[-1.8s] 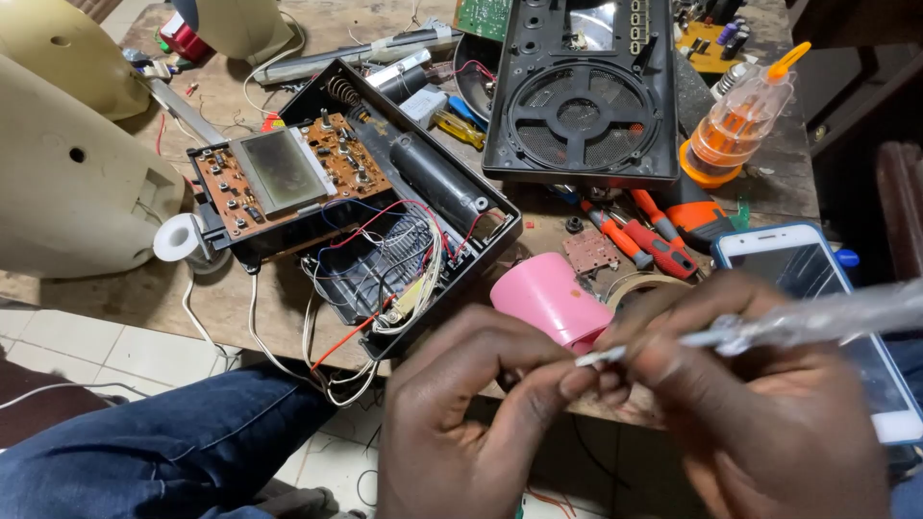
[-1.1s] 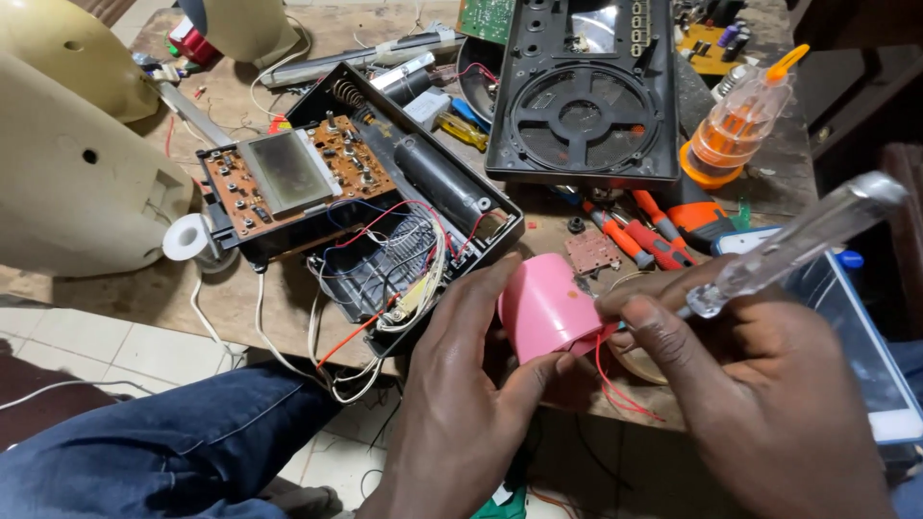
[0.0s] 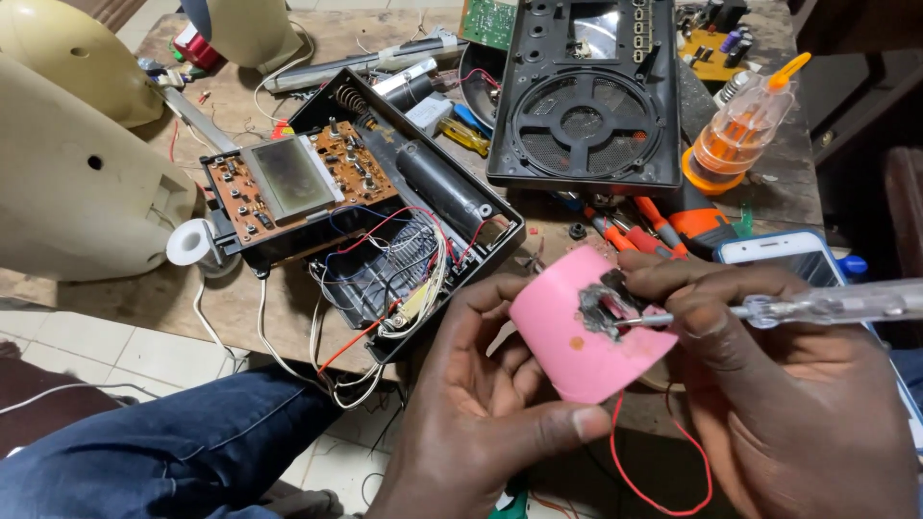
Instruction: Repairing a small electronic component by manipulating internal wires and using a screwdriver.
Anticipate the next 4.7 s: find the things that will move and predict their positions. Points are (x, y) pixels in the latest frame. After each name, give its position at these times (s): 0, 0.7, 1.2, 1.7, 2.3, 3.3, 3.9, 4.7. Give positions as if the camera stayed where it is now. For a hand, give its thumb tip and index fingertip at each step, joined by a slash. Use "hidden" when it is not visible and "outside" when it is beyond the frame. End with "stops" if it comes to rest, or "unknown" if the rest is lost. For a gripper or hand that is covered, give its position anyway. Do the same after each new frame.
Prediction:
pink plastic motor housing with wires: (588, 326) (544, 341) (520, 352) (511, 333) (539, 342) (526, 343) (524, 330) (544, 339)
clear-handled tester screwdriver: (786, 308) (764, 343) (732, 429) (741, 425) (777, 366) (751, 376) (764, 378) (753, 343)
left hand: (594, 424)/(535, 295) (506, 345)/(464, 260) (497, 339)/(472, 292) (514, 356)/(452, 287) (595, 396)/(530, 287) (584, 372)/(513, 302) (592, 367)/(486, 311) (602, 387)/(526, 281)
right hand: (691, 300)/(685, 317) (667, 329)/(635, 315) (603, 416)/(617, 372) (609, 406)/(629, 371) (673, 352)/(679, 345) (630, 359)/(639, 342) (635, 337)/(654, 328) (634, 324)/(633, 326)

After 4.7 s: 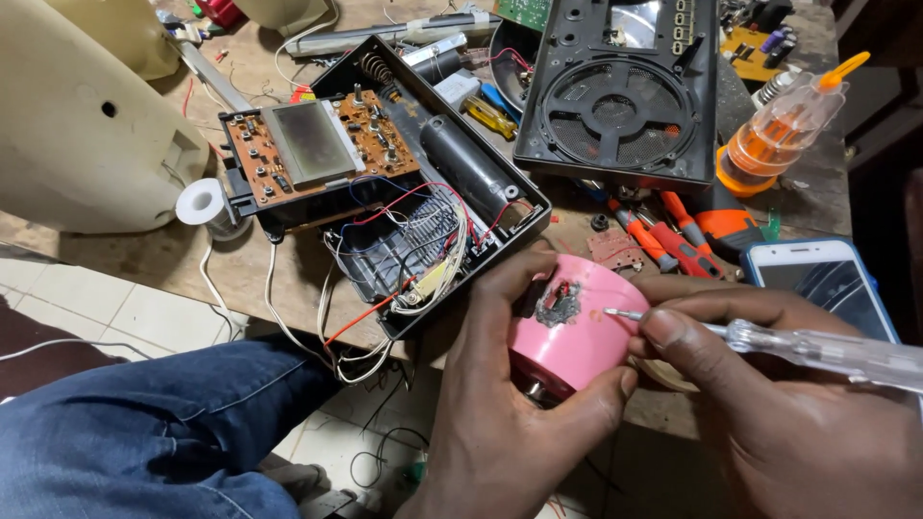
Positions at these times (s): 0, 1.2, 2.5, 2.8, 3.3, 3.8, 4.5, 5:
clear-handled tester screwdriver: (786, 345) (772, 341) (769, 338) (777, 332) (786, 353) (842, 391) hidden hidden
left hand: (627, 377)/(556, 263) (600, 357)/(578, 271) (611, 374)/(598, 276) (607, 369)/(570, 258) (610, 370)/(566, 263) (611, 366)/(551, 285) unknown
right hand: (660, 317)/(658, 319) (621, 336)/(622, 321) (609, 334)/(615, 316) (625, 325)/(632, 323) (646, 326)/(650, 311) (707, 431)/(705, 242) unknown

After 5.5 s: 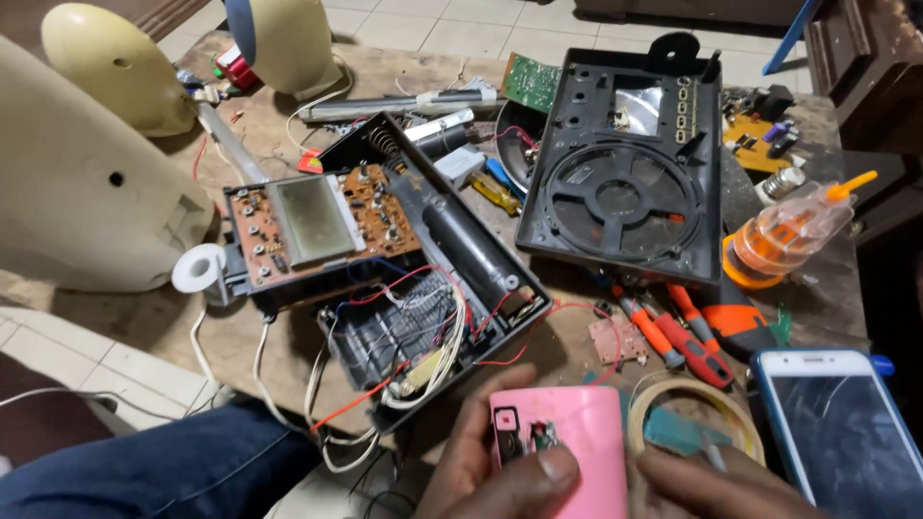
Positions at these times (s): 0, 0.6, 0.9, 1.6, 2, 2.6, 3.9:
pink plastic motor housing with wires: (562, 447) (548, 452) (539, 460) (544, 456) (547, 456) (556, 462) (568, 432)
clear-handled tester screwdriver: (714, 456) (611, 496) (591, 507) (579, 516) outside outside hidden
left hand: (560, 430)/(522, 338) (511, 394)/(526, 378) (507, 384)/(538, 415) (498, 417)/(530, 402) (480, 408)/(537, 404) (503, 392)/(544, 403) (619, 466)/(543, 344)
right hand: (696, 515)/(667, 460) outside/(606, 499) outside/(585, 497) outside outside/(570, 511) outside/(601, 503) (629, 492)/(615, 494)

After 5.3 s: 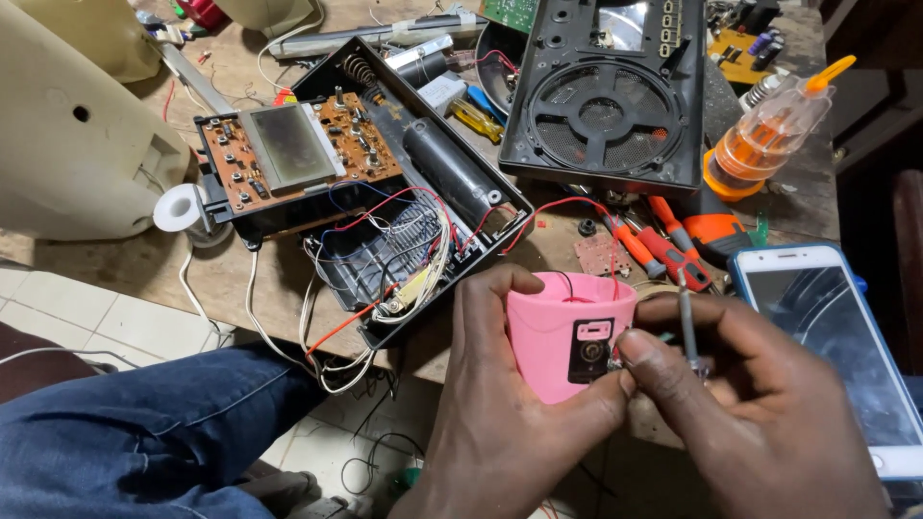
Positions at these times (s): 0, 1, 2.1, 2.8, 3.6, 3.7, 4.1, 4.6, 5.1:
pink plastic motor housing with wires: (568, 334) (556, 337) (559, 333) (540, 314) (564, 312) (567, 320) (558, 323) (512, 328) (520, 337)
clear-handled tester screwdriver: (692, 350) (652, 378) (687, 360) (688, 377) (734, 373) (736, 375) (703, 369) (645, 387) (635, 392)
left hand: (621, 377)/(537, 288) (609, 387)/(541, 301) (630, 400)/(543, 288) (535, 313)/(512, 265) (597, 352)/(531, 322) (594, 353)/(528, 326) (585, 353)/(515, 251) (574, 348)/(494, 247) (576, 352)/(500, 286)
right hand: (634, 351)/(628, 321) (608, 369)/(606, 360) (636, 337)/(632, 357) (600, 344)/(611, 305) (659, 322)/(657, 328) (653, 322)/(654, 316) (621, 346)/(619, 300) (632, 390)/(610, 325) (620, 400)/(577, 331)

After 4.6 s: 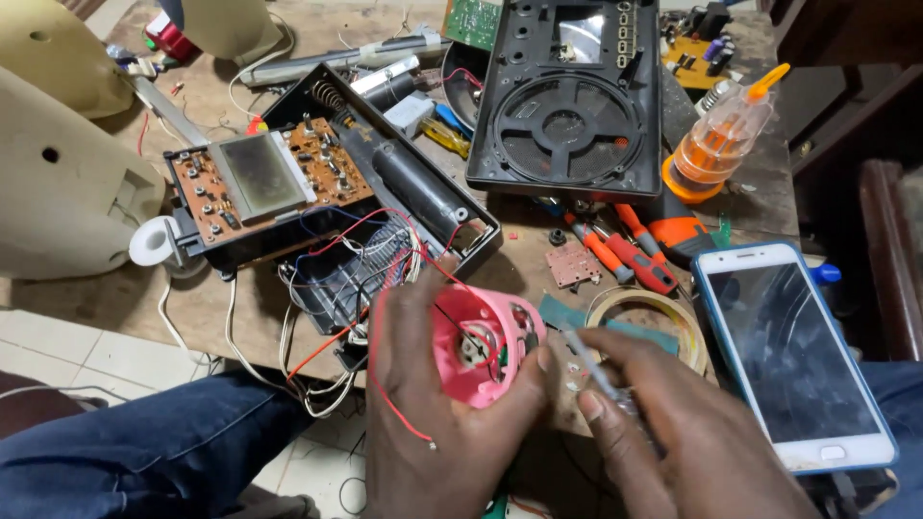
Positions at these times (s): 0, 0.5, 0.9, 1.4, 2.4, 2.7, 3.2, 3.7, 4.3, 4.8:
pink plastic motor housing with wires: (479, 343) (487, 351) (488, 356) (495, 362) (500, 371) (506, 369) (496, 361) (497, 362) stops
clear-handled tester screwdriver: (611, 392) (603, 398) (599, 402) (567, 383) (546, 366) (554, 361) (564, 384) (542, 357) (552, 377) (538, 347)
left hand: (540, 359)/(457, 265) (542, 362)/(465, 303) (539, 365)/(469, 312) (538, 355)/(479, 318) (545, 380)/(493, 332) (554, 377)/(488, 318) (534, 366)/(481, 319) (534, 368)/(484, 322) (533, 368)/(490, 324) (533, 373)/(501, 316)
right hand: (598, 396)/(576, 333) (589, 407)/(545, 341) (593, 414)/(537, 347) (564, 399)/(524, 337) (555, 390)/(520, 330) (555, 380)/(514, 324) (562, 399)/(530, 337) (558, 396)/(529, 337) (553, 393)/(513, 330) (569, 401)/(527, 335)

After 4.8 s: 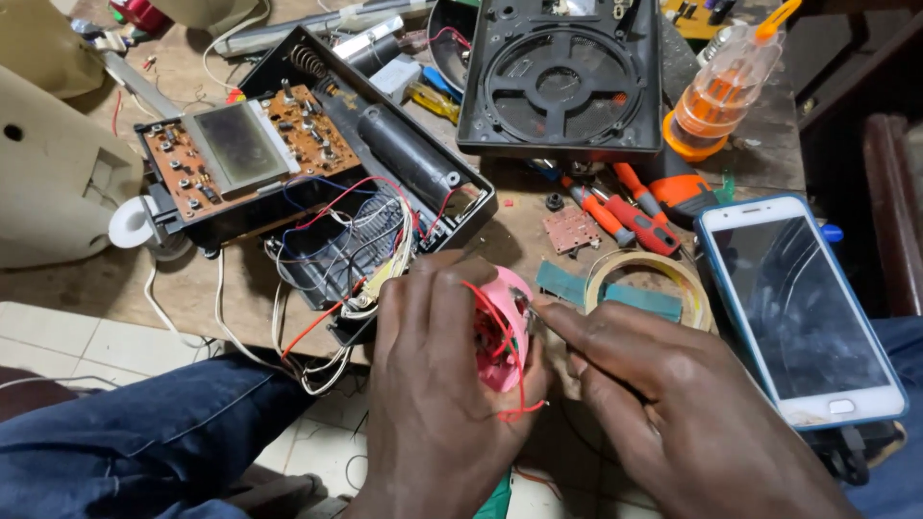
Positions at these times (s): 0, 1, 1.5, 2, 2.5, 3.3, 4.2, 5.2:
pink plastic motor housing with wires: (500, 326) (488, 321) (490, 319) (492, 320) (495, 325) (504, 324) (531, 317) (564, 295)
clear-handled tester screwdriver: (537, 311) (543, 337) (541, 336) (542, 322) (546, 340) (534, 304) (586, 286) (661, 273)
left hand: (531, 338)/(496, 280) (522, 330)/(481, 282) (515, 323)/(478, 286) (524, 324)/(477, 285) (524, 339)/(498, 277) (533, 351)/(503, 275) (575, 341)/(521, 274) (466, 393)/(479, 263)
right hand: (570, 366)/(525, 300) (542, 355)/(505, 292) (552, 356)/(517, 290) (554, 345)/(530, 281) (547, 356)/(508, 296) (552, 361)/(519, 302) (579, 315)/(563, 283) (638, 299)/(631, 258)

